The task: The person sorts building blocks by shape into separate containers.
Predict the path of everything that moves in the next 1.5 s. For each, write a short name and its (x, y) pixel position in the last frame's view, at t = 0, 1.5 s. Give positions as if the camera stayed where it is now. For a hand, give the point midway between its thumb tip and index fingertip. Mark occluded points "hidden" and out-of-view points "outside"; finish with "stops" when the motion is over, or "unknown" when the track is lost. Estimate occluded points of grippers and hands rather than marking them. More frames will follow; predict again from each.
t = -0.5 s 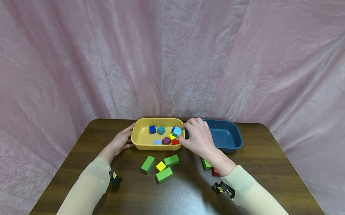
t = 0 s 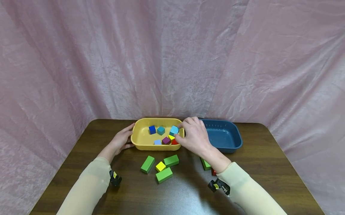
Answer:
right hand: (176, 132) (171, 126)

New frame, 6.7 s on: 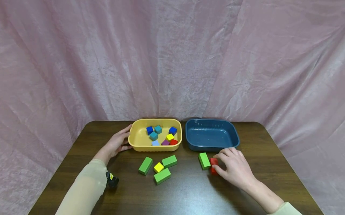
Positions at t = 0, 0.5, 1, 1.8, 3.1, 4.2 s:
red cube: (214, 170) (214, 170) (214, 170) (215, 171) (216, 167) (210, 154)
right hand: (212, 162) (216, 167) (216, 170) (216, 173) (217, 168) (211, 156)

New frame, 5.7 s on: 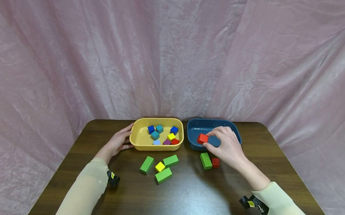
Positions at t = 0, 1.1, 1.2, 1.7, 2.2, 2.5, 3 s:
red cube: (203, 139) (188, 128) (186, 127) (181, 125) (176, 124) (174, 123) (170, 122)
right hand: (203, 141) (188, 129) (188, 128) (182, 126) (177, 124) (175, 123) (171, 122)

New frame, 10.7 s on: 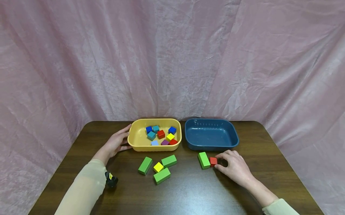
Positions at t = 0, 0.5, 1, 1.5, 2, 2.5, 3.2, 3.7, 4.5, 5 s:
red cube: (213, 161) (214, 161) (216, 162) (217, 159) (216, 153) (212, 148) (202, 140) (195, 136) (185, 128) (178, 125)
right hand: (213, 162) (214, 162) (216, 162) (218, 160) (218, 154) (213, 149) (203, 142) (196, 137) (186, 129) (179, 126)

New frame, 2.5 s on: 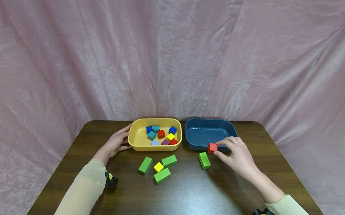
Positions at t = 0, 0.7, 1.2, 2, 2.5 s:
red cube: (212, 148) (203, 141) (195, 136) (185, 128) (179, 125)
right hand: (214, 149) (204, 143) (196, 137) (186, 129) (179, 126)

